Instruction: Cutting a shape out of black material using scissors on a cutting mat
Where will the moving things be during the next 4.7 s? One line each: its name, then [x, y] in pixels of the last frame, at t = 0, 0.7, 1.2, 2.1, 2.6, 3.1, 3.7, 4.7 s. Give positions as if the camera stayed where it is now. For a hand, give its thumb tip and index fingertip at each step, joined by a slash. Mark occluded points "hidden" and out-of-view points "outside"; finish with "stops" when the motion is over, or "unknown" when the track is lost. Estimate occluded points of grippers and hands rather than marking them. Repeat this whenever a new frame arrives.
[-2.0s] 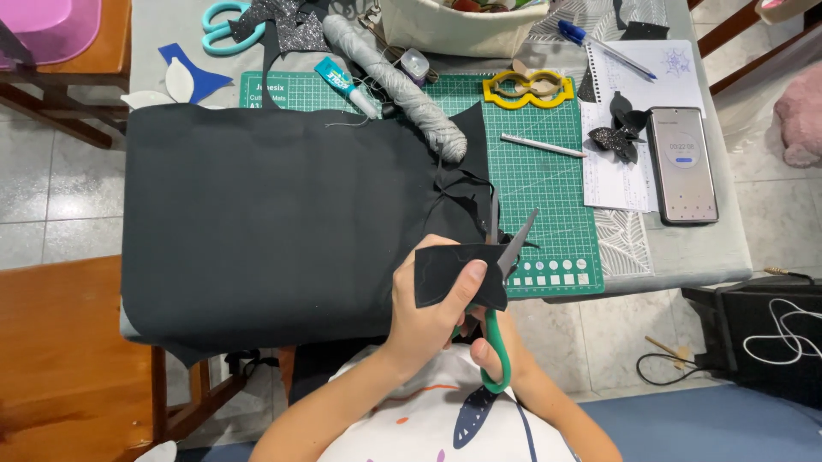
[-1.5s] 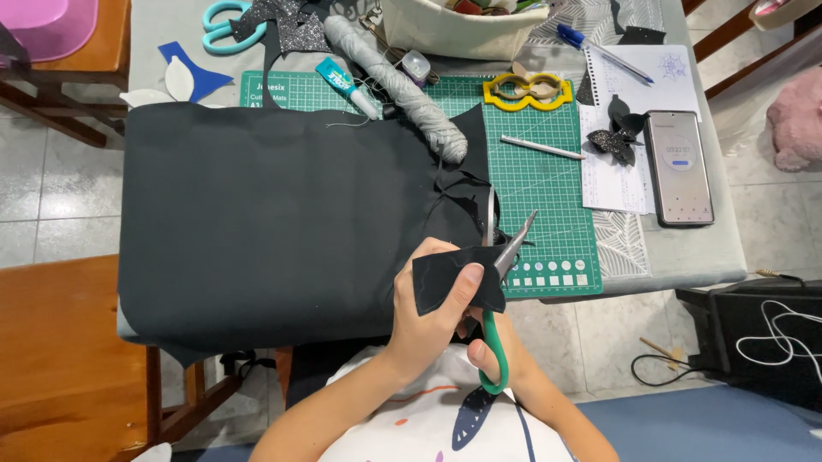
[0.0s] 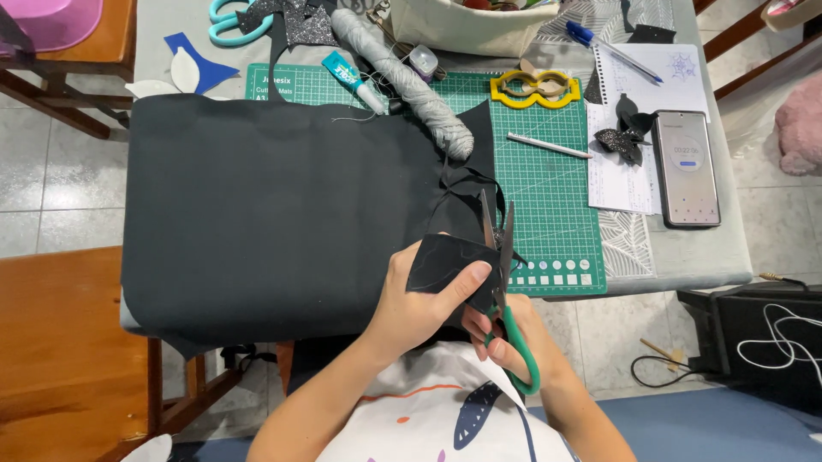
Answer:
green-handled scissors: [500, 293] [506, 291] [510, 298] [506, 296] [509, 299] [521, 293] [519, 291] [534, 302]
small piece of black material: [455, 269] [458, 261] [458, 258] [472, 239] [480, 245] [499, 237] [503, 240] [509, 254]
left hand: [482, 266]/[472, 274] [484, 264]/[470, 276] [481, 270]/[451, 280] [482, 258]/[476, 272] [484, 263]/[473, 286] [494, 262]/[458, 282] [491, 265]/[476, 282] [488, 276]/[474, 290]
right hand: [489, 344]/[489, 337] [500, 351]/[492, 334] [503, 355]/[510, 347] [492, 353]/[500, 345] [502, 353]/[506, 342] [514, 355]/[521, 343] [509, 353]/[517, 333] [530, 366]/[556, 342]

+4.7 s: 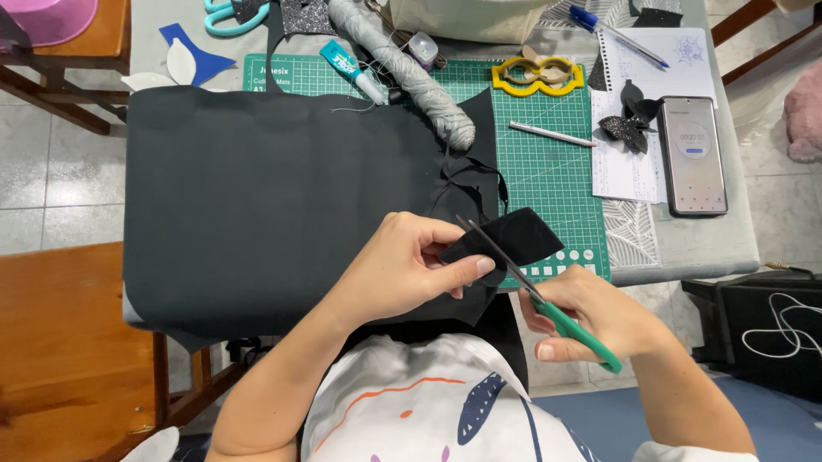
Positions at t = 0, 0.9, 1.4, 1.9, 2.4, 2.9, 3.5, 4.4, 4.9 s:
green-handled scissors: [532, 291] [508, 285] [504, 289] [517, 288] [499, 288] [496, 289] [495, 291] [504, 280] [505, 282]
small piece of black material: [505, 243] [495, 235] [495, 239] [509, 245] [486, 241] [483, 243] [480, 249] [494, 264] [496, 268]
left hand: [483, 265]/[470, 280] [475, 253]/[464, 263] [480, 246]/[472, 249] [487, 251]/[478, 251] [481, 257]/[468, 264] [480, 257]/[466, 267] [487, 233]/[478, 237] [494, 256]/[492, 261] [495, 257]/[495, 262]
right hand: [527, 355]/[554, 332] [507, 352]/[485, 331] [509, 366]/[483, 334] [519, 359]/[519, 328] [479, 347]/[472, 325] [467, 334]/[478, 325] [467, 341]/[477, 328] [486, 339]/[464, 310] [493, 342]/[471, 316]

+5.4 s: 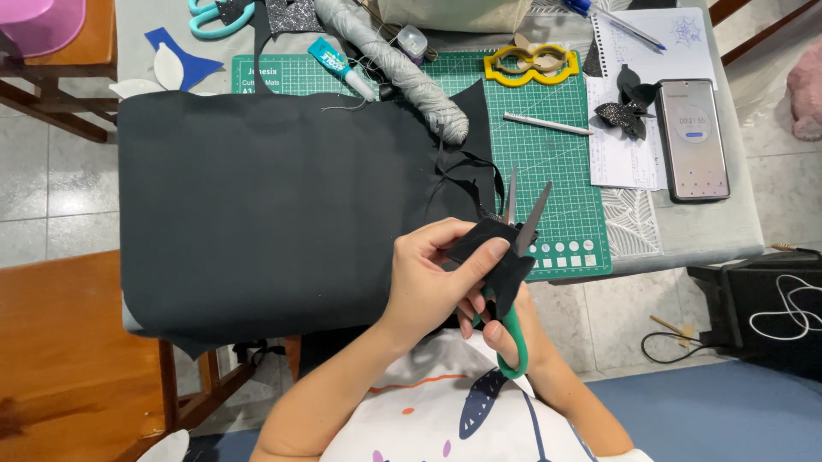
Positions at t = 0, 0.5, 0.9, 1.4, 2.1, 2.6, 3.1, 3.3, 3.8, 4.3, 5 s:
green-handled scissors: [507, 275] [514, 277] [520, 280] [519, 277] [522, 279] [513, 270] [502, 278] [503, 275] [511, 272] [518, 283] [539, 287]
small piece of black material: [495, 261] [494, 267] [488, 268] [485, 257] [483, 256] [486, 240] [473, 225] [473, 228] [477, 238] [478, 235] [483, 239]
left hand: [504, 247]/[500, 248] [501, 247]/[495, 242] [500, 255]/[494, 246] [500, 243]/[495, 240] [502, 256]/[494, 255] [467, 232]/[481, 233] [495, 245]/[473, 295] [495, 242]/[473, 299] [498, 254]/[481, 294] [495, 257]/[448, 283] [492, 268]/[458, 286]
right hand: [489, 330]/[474, 312] [495, 338]/[487, 322] [505, 345]/[507, 336] [497, 333]/[498, 329] [511, 347]/[506, 330] [499, 323]/[494, 314] [476, 334]/[469, 336] [482, 332]/[478, 321] [495, 338]/[495, 318] [511, 346]/[510, 330] [531, 359]/[562, 334]

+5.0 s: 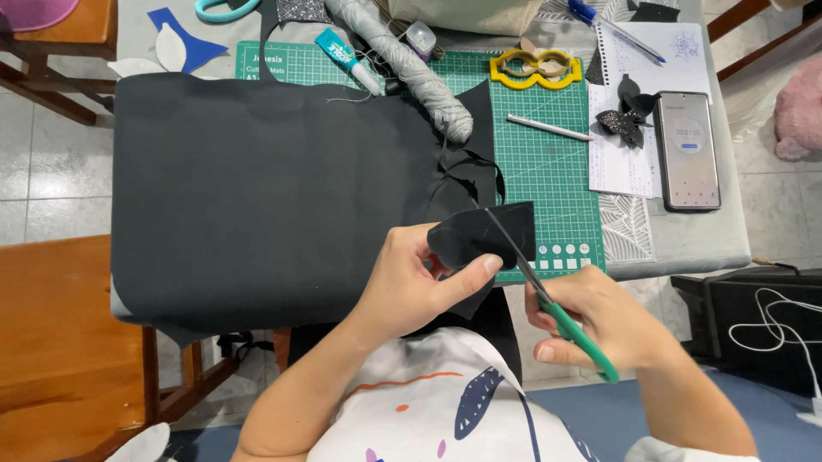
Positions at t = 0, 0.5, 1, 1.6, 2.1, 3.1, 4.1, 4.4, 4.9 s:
green-handled scissors: [536, 286] [541, 284] [509, 264] [504, 267] [515, 275] [527, 283] [512, 276] [506, 278] [499, 277]
small piece of black material: [483, 236] [492, 228] [489, 227] [474, 228] [470, 234] [472, 243] [468, 248] [472, 249] [472, 254]
left hand: [491, 264]/[456, 282] [498, 241]/[476, 252] [505, 237]/[496, 248] [500, 241]/[492, 255] [484, 240]/[475, 251] [482, 255]/[475, 258] [488, 237]/[487, 235] [488, 238]/[489, 244] [487, 243]/[487, 249]
right hand: [525, 356]/[555, 333] [526, 348]/[557, 328] [493, 340]/[465, 302] [502, 333]/[477, 310] [505, 343]/[502, 326] [515, 346]/[524, 326] [515, 344]/[508, 323] [504, 348]/[482, 316] [491, 339]/[452, 292]

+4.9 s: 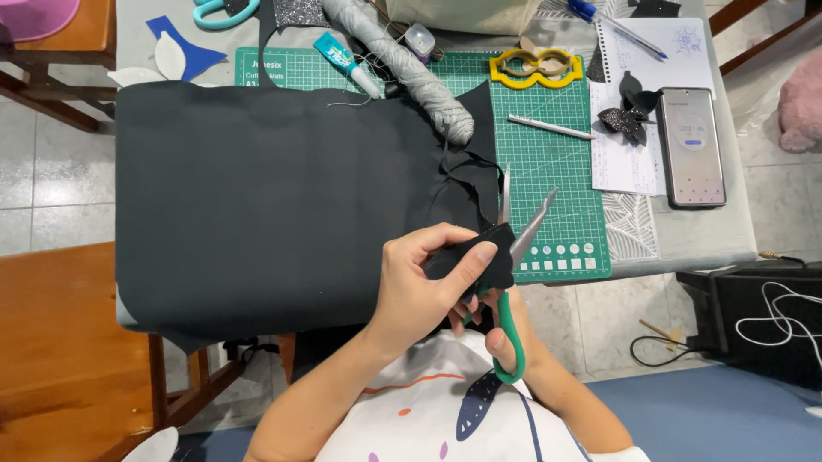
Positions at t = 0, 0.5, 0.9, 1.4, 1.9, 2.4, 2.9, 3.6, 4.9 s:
green-handled scissors: [503, 278] [511, 279] [520, 278] [522, 257] [505, 250] [580, 207] [553, 170] [540, 253] [496, 273]
small piece of black material: [475, 258] [466, 256] [460, 258] [473, 218] [472, 199] [438, 188] [468, 237] [468, 186] [486, 199]
left hand: [491, 247]/[491, 252] [483, 243]/[483, 244] [482, 244]/[484, 244] [494, 234]/[486, 227] [481, 224]/[475, 228] [444, 212]/[433, 218] [455, 268]/[449, 249] [464, 220]/[461, 224] [478, 228]/[476, 228]
right hand: [496, 341]/[456, 294] [497, 342]/[503, 327] [504, 343]/[526, 332] [491, 313]/[512, 312] [469, 289]/[479, 298] [528, 233]/[534, 243] [481, 211]/[517, 207] [508, 322]/[487, 289] [477, 335]/[473, 312]

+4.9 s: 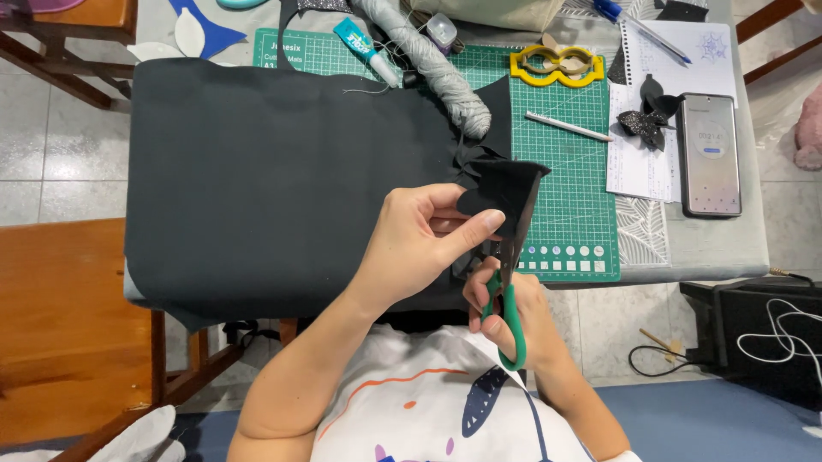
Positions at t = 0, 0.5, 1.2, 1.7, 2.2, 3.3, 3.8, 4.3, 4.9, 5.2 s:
green-handled scissors: [507, 268] [513, 264] [520, 260] [530, 266] [525, 265] [535, 276] [532, 266] [517, 264] stops
small piece of black material: [502, 193] [509, 207] [522, 208] [531, 212] [528, 225] [507, 239] [536, 224] [526, 224] [521, 234] [519, 231]
left hand: [492, 221]/[490, 221] [491, 223]/[489, 224] [506, 227]/[504, 229] [508, 230]/[508, 234] [502, 235]/[505, 236] [498, 241]/[504, 245] [511, 227]/[509, 224] [508, 237]/[503, 237] [501, 223]/[507, 223] [498, 219]/[505, 223]
right hand: [485, 328]/[480, 307] [494, 349]/[483, 300] [499, 346]/[491, 298] [503, 336]/[506, 306] [508, 341]/[502, 300] [516, 340]/[538, 318] [514, 335]/[514, 310] [489, 341]/[486, 310] [482, 335]/[483, 283] [480, 322]/[488, 292]

